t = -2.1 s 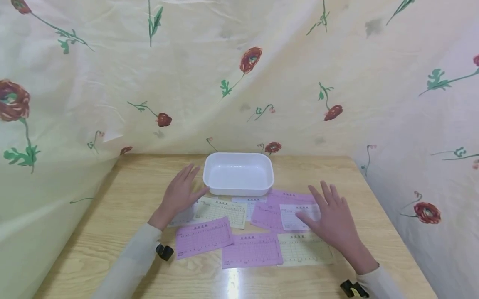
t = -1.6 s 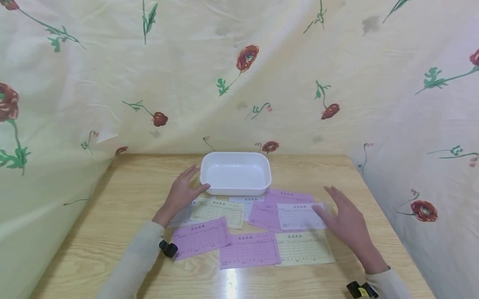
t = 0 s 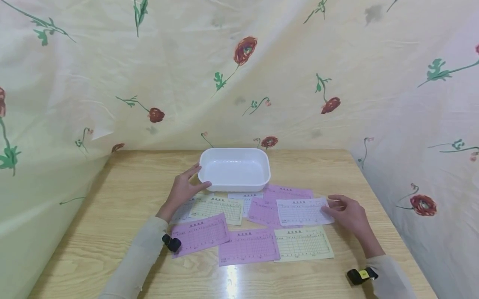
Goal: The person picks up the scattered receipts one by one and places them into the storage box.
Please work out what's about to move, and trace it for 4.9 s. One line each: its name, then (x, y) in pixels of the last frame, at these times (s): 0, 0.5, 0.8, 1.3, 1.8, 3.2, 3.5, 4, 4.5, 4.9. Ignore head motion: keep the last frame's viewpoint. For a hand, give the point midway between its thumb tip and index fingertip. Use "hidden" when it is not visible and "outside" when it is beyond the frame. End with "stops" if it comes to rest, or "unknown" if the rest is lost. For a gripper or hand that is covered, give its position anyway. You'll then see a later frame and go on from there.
white paper receipt: (305, 212) (305, 212) (307, 212) (309, 203) (309, 193) (291, 159) (283, 157) (261, 154) (245, 153) (236, 157)
right hand: (333, 203) (335, 206) (337, 205) (342, 197) (343, 189) (323, 157) (312, 154) (291, 150) (273, 150) (262, 152)

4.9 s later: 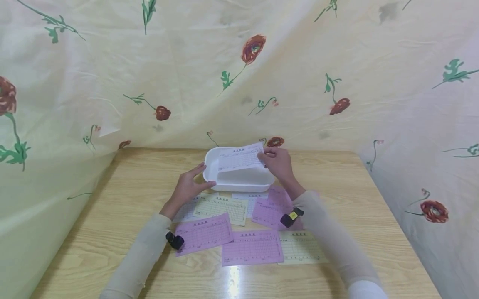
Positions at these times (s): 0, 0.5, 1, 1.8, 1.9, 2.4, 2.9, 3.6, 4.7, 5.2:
white paper receipt: (242, 157) (234, 164) (232, 171) (233, 176) stops
pink paper receipt: (281, 197) (281, 197) (281, 197) (281, 197) (281, 197) (281, 197) (281, 197) (281, 197) (295, 200) (297, 199)
right hand: (268, 153) (258, 158) (253, 164) (259, 162) (261, 161) (279, 156) (310, 163) (325, 189) (324, 197) (327, 197)

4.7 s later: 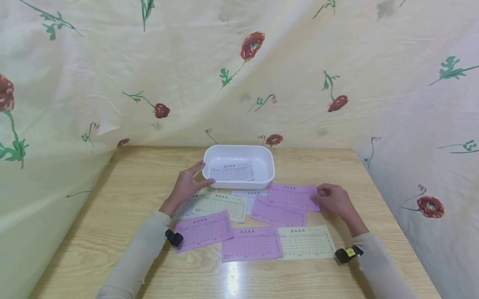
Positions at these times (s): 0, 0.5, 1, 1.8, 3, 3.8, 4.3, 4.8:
pink paper receipt: (293, 197) (295, 196) (304, 190) (309, 171) (263, 151) (238, 156) (233, 163) (232, 170)
right hand: (322, 194) (325, 194) (337, 188) (343, 172) (293, 150) (265, 154) (258, 158) (259, 156)

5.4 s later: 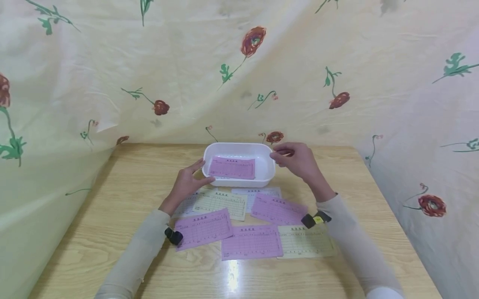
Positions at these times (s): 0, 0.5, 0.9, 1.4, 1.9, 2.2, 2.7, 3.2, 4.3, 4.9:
pale yellow paper receipt: (307, 241) (307, 241) (307, 241) (307, 241) (307, 241) (309, 239) (308, 238) (308, 235) (306, 210) (296, 192)
right hand: (280, 152) (302, 169) (317, 193) (330, 213) (333, 222) (334, 226) (335, 232) (338, 228) (343, 205) (333, 188)

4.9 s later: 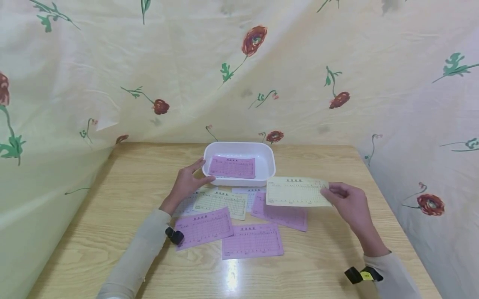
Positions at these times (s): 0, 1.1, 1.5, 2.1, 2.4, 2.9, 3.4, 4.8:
pale yellow paper receipt: (299, 192) (261, 160) (249, 153) (238, 154) (235, 158) (233, 163) (232, 166) (232, 167)
right hand: (333, 187) (293, 156) (281, 149) (266, 148) (262, 152) (258, 156) (257, 156) (312, 188)

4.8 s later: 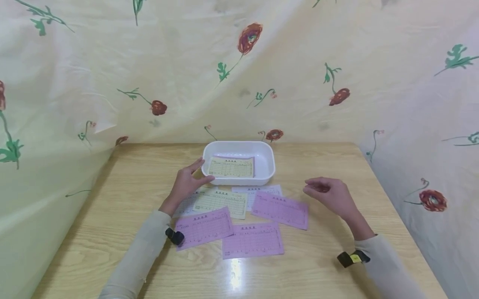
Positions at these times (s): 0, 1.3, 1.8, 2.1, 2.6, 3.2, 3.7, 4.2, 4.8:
pink paper receipt: (280, 210) (279, 210) (280, 210) (282, 210) (283, 209) (283, 201) (280, 186) (270, 171) (257, 158)
right hand: (312, 187) (311, 205) (312, 208) (312, 207) (315, 205) (316, 196) (314, 183) (304, 166) (289, 152)

